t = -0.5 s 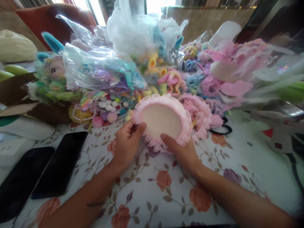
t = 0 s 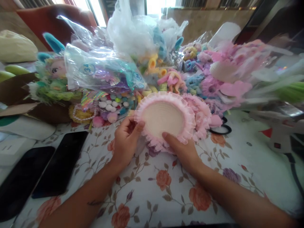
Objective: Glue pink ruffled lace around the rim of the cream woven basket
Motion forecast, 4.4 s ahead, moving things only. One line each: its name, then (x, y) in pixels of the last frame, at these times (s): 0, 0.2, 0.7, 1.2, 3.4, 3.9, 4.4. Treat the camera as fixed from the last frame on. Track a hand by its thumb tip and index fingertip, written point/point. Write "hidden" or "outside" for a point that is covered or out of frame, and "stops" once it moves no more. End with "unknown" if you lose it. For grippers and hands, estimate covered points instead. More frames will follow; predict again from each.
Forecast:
cream woven basket: (163, 120) (161, 122) (164, 120) (159, 124) hidden (152, 113) (148, 110)
pink ruffled lace: (189, 127) (186, 129) (190, 127) (184, 130) (171, 129) (172, 126) (154, 140)
left hand: (144, 120)/(141, 123) (141, 120)/(140, 128) (142, 120)/(140, 121) (138, 120)/(135, 130) unknown
right hand: (165, 132)/(165, 122) (163, 134)/(168, 118) (164, 131)/(167, 121) (161, 136)/(164, 122) (174, 132)/(171, 128) (176, 126)/(175, 123) (160, 154)/(157, 155)

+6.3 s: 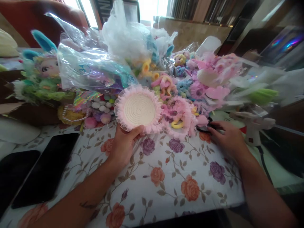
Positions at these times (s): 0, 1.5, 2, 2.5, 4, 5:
cream woven basket: (139, 110) (140, 109) (139, 108) (138, 115) (152, 121) (157, 119)
pink ruffled lace: (162, 124) (166, 126) (162, 126) (163, 128) (176, 122) (177, 118)
black-handled scissors: (205, 127) (207, 129) (240, 136) hidden (201, 128) (188, 130)
left hand: (145, 126)/(135, 117) (142, 125)/(135, 122) (143, 125)/(135, 121) (144, 128)/(138, 129) (153, 141)/(162, 132) (143, 116)/(147, 122)
right hand: (209, 127)/(210, 125) (198, 129)/(206, 132) (238, 139)/(243, 137) unknown

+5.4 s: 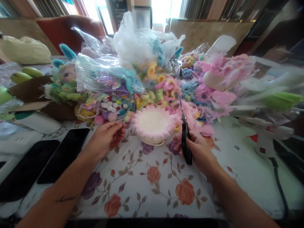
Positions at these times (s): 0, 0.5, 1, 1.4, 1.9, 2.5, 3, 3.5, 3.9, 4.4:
cream woven basket: (153, 125) (153, 125) (153, 125) (153, 125) (153, 125) (153, 125) (147, 121) (148, 124) (144, 123) (152, 126)
pink ruffled lace: (175, 120) (175, 120) (175, 120) (175, 120) (175, 120) (175, 120) (172, 116) (175, 115) (169, 115) (178, 122)
black-handled scissors: (185, 134) (196, 136) (190, 139) (192, 137) (183, 164) (177, 166) (170, 165) stops
left hand: (125, 125)/(126, 125) (156, 143)/(152, 157) (163, 147)/(161, 158) (144, 149)/(143, 156) (121, 119)/(117, 124) (130, 126)/(129, 115) (151, 133)/(147, 118) (138, 128)/(147, 121) (129, 119)/(139, 114) (134, 121)/(146, 119)
right hand: (175, 135)/(178, 138) (176, 139)/(187, 151) (171, 143)/(177, 151) (174, 141)/(182, 151) (189, 165)/(194, 165) (180, 150)/(176, 150) (169, 143)/(164, 122) (167, 146)/(165, 121) (164, 153)/(161, 126) (165, 147)/(165, 127)

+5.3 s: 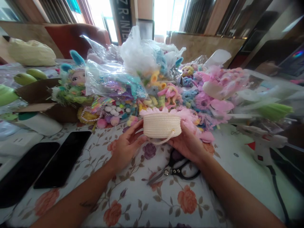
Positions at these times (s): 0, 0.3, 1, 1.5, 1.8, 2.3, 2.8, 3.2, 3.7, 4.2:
cream woven basket: (162, 125) (162, 129) (151, 125) (147, 120) (148, 121) (149, 132) (144, 123) (145, 126) (148, 126) (155, 128)
pink ruffled lace: (183, 116) (181, 118) (175, 121) (171, 116) (171, 113) (175, 125) (168, 117) (168, 113) (169, 120) (177, 118)
right hand: (180, 120)/(167, 120) (171, 122)/(163, 120) (170, 128)/(166, 124) (168, 133)/(165, 122) (170, 132)/(166, 124) (180, 126)/(169, 128) (182, 125)/(166, 128) (186, 125)/(179, 113) (169, 132)/(163, 131) (172, 128)/(164, 124)

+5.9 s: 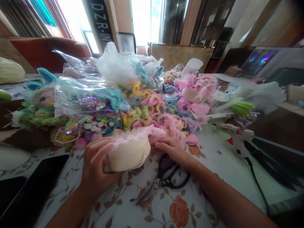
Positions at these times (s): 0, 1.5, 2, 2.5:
cream woven basket: (129, 151) (138, 164) stops
pink ruffled lace: (155, 134) (156, 141) stops
left hand: (126, 161)/(114, 145) (111, 142)/(106, 143) unknown
right hand: (154, 143)/(149, 146) (149, 125)/(145, 121) (147, 131)/(141, 128) (144, 132)/(134, 138)

